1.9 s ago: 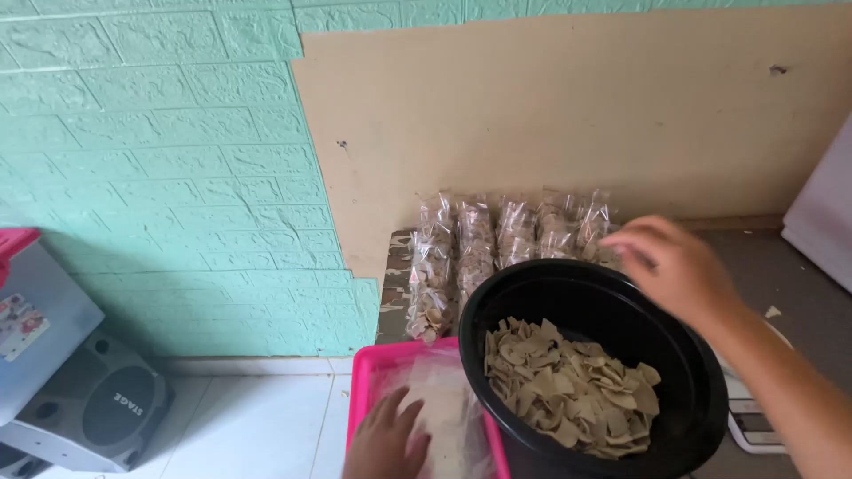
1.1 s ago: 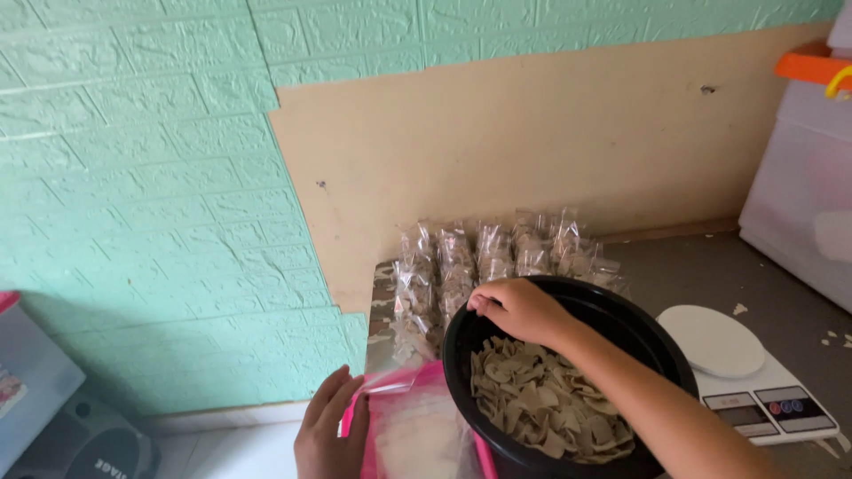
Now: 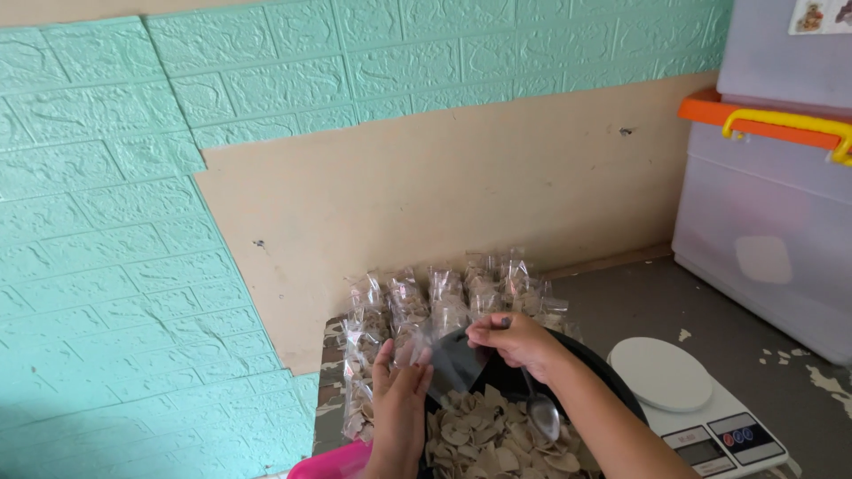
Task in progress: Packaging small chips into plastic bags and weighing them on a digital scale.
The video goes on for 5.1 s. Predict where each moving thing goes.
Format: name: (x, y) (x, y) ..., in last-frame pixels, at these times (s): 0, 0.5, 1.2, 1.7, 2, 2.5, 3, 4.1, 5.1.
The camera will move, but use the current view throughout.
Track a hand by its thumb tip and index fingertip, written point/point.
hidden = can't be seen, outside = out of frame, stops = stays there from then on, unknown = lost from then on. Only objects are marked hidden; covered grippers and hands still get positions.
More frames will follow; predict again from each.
metal spoon: (537, 399) (563, 402) (542, 313) (529, 329) (514, 352) (471, 339) (454, 340) (517, 305) (490, 383)
small clear plastic bag: (445, 359) (471, 362) (476, 368) (481, 381) (484, 378) (464, 368) (455, 365) (438, 356) (434, 361)
left hand: (412, 360)/(391, 342) (455, 368)/(448, 356) (463, 377)/(461, 373) (462, 380)/(461, 373) (463, 382)/(462, 374) (426, 365)/(433, 353) (415, 357)/(433, 347) (391, 360)/(414, 343) (388, 358)/(412, 344)
right hand: (470, 331)/(467, 334) (477, 340)/(477, 341) (655, 288)/(608, 283) (624, 279)/(578, 289) (573, 273)/(540, 288) (521, 280)/(497, 313) (498, 300)/(487, 308) (569, 269)/(555, 268) (503, 353)/(499, 357)

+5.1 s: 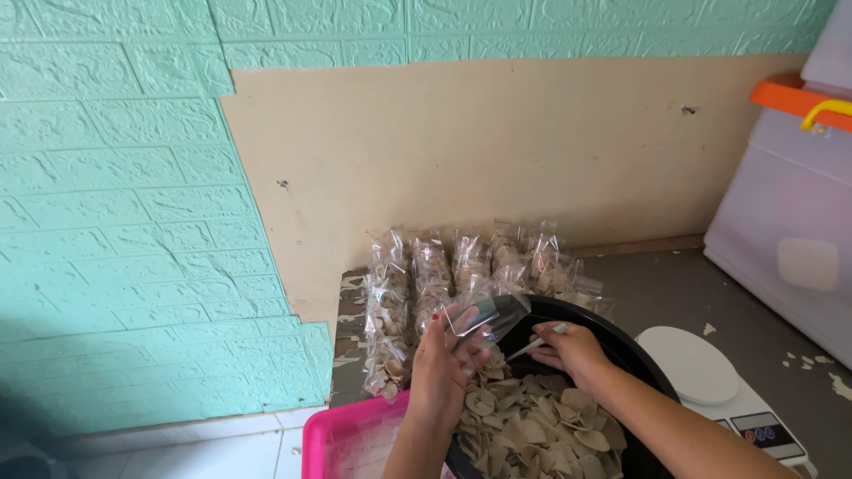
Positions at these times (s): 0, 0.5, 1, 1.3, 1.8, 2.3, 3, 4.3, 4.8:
metal spoon: (520, 353) (517, 343) (560, 343) (594, 285) (538, 268) (533, 339) (517, 359) (587, 256) (522, 249)
small clear plastic bag: (481, 326) (463, 324) (466, 318) (473, 330) (476, 326) (472, 327) (473, 326) (479, 326) (472, 320)
right hand: (539, 325)/(532, 328) (543, 313)/(537, 316) (589, 310)/(581, 310) (634, 254)/(623, 255) (568, 229)/(563, 228) (540, 309)/(530, 308) (527, 334)/(518, 337) (618, 226)/(603, 229) (533, 211)/(524, 215)

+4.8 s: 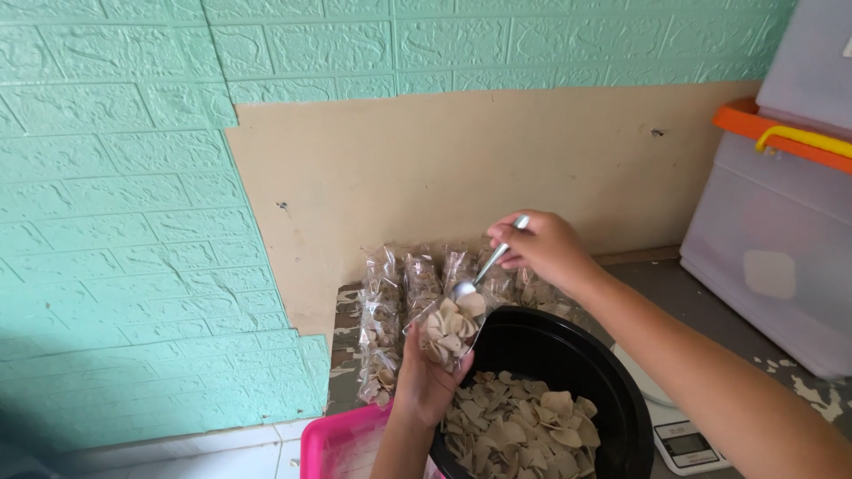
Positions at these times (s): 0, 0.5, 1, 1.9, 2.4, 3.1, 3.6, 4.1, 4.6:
metal spoon: (487, 266) (539, 288) (517, 340) (495, 360) (491, 360) (500, 345) (543, 263) (533, 251) (531, 349)
small clear plastic bag: (449, 329) (431, 325) (426, 328) (425, 326) (424, 332) (430, 329) (442, 332) (437, 330) (427, 331)
left hand: (416, 322)/(446, 313) (411, 329)/(428, 317) (405, 330)/(422, 320) (419, 333)/(426, 322) (428, 335)/(433, 325) (405, 326)/(426, 315) (412, 324)/(441, 308) (413, 326)/(433, 308) (411, 331)/(423, 321)
right hand: (495, 233)/(489, 236) (571, 249)/(561, 251) (518, 309)/(510, 306) (503, 332)/(494, 336) (504, 333)/(495, 337) (521, 314)/(510, 317) (569, 232)/(556, 237) (570, 213)/(560, 215) (529, 318)/(521, 319)

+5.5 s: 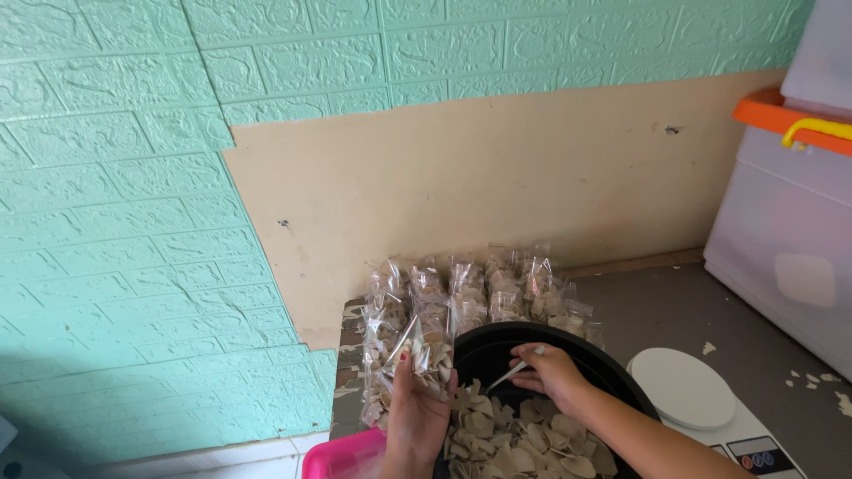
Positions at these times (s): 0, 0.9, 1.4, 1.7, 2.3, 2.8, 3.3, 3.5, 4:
metal spoon: (503, 379) (549, 313) (478, 294) (549, 273) hidden hidden hidden hidden hidden
small clear plastic bag: (425, 354) (430, 356) (441, 352) (441, 360) (488, 372) (672, 347) (703, 377) (705, 387) (710, 385)
left hand: (405, 357)/(421, 344) (410, 356)/(427, 346) (418, 361)/(435, 347) (411, 358)/(438, 341) (461, 368)/(487, 348) (506, 434)/(499, 400) (519, 453)/(505, 414) stops
right hand: (520, 345)/(512, 352) (576, 281)/(564, 286) (491, 259)/(481, 257) (583, 227)/(562, 227) (530, 368)/(536, 374) (695, 331)/(702, 342) (729, 386)/(728, 391) (731, 410)/(727, 414) (808, 457)/(807, 438)

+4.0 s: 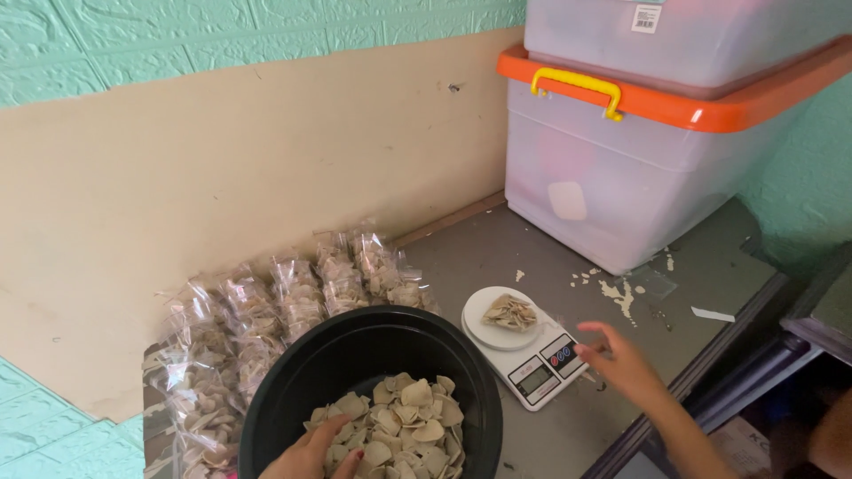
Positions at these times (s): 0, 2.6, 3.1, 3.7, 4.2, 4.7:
small clear plastic bag: (510, 313) (383, 229) (384, 237) stops
right hand: (575, 346)/(575, 330) (394, 220)/(396, 219) (402, 216)/(394, 200) (366, 232)/(349, 233) (232, 402)/(218, 404) (249, 369)/(264, 391)

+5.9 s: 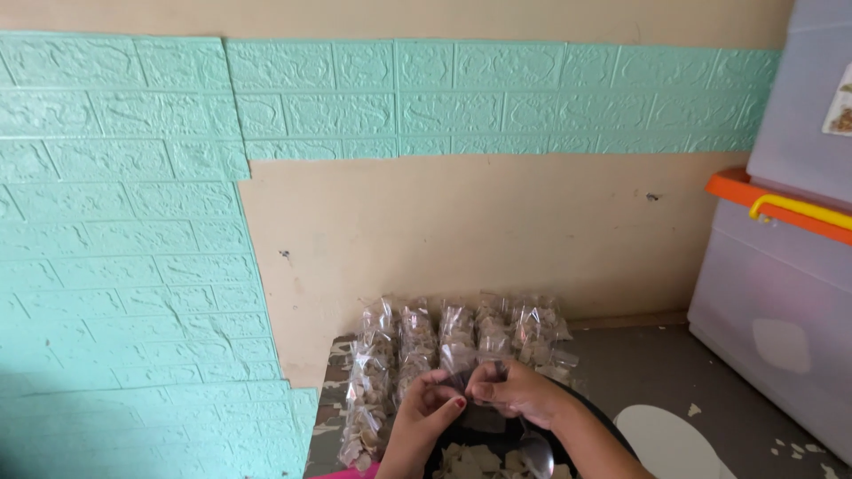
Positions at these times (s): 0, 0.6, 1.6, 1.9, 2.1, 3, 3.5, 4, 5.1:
metal spoon: (532, 444) (526, 458) (511, 353) (517, 378) (500, 393) (482, 383) (526, 349) (505, 414) (491, 437)
small clear plastic bag: (473, 382) (470, 404) (471, 413) (487, 410) (477, 413) (465, 402) (467, 393) (464, 393) (472, 395)
left hand: (461, 401)/(450, 377) (483, 425)/(454, 368) (467, 408)/(478, 406) (473, 408)/(482, 407) (459, 395)/(470, 387) (443, 384)/(460, 387) (433, 382)/(451, 377) (429, 382)/(446, 376) (435, 385)/(452, 379)
right hand: (469, 389)/(475, 396) (450, 391)/(457, 388) (563, 319)/(541, 340) (552, 321)/(537, 351) (522, 337)/(510, 368) (515, 352)/(502, 360) (568, 319)/(553, 325) (502, 376)/(500, 388) (497, 403)/(490, 407)

